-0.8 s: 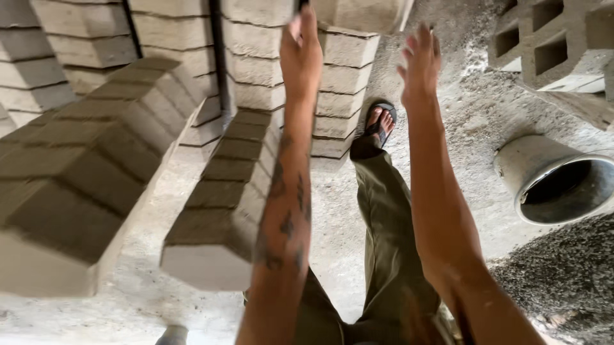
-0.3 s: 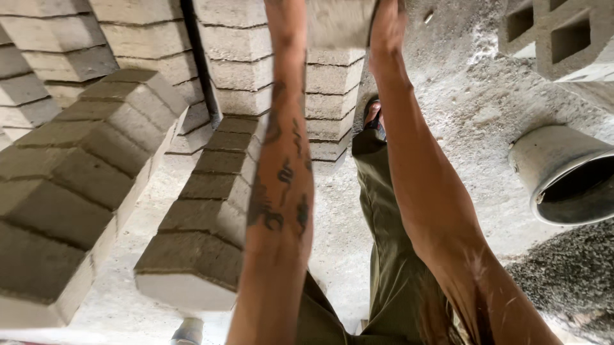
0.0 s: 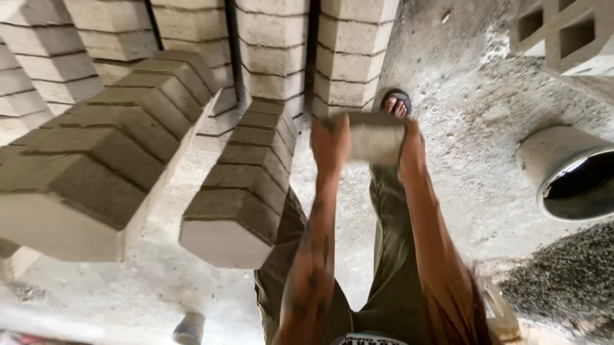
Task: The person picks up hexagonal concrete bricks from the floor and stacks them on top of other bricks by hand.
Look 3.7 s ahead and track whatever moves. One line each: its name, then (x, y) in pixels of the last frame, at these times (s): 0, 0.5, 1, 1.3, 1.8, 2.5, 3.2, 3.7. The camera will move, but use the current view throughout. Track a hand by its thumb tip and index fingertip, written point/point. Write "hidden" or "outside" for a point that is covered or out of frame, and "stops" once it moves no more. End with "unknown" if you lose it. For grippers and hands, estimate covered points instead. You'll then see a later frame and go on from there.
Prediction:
hexagonal concrete brick: (372, 139) (306, 296) (193, 292) (190, 280) stops
left hand: (350, 117)/(326, 116) (271, 330)/(247, 293) (156, 309)/(153, 282) (160, 278)/(104, 290) outside outside outside outside
right hand: (400, 112)/(391, 114) (360, 285)/(364, 251) (239, 298)/(244, 260) (236, 278)/(251, 242) outside outside outside outside

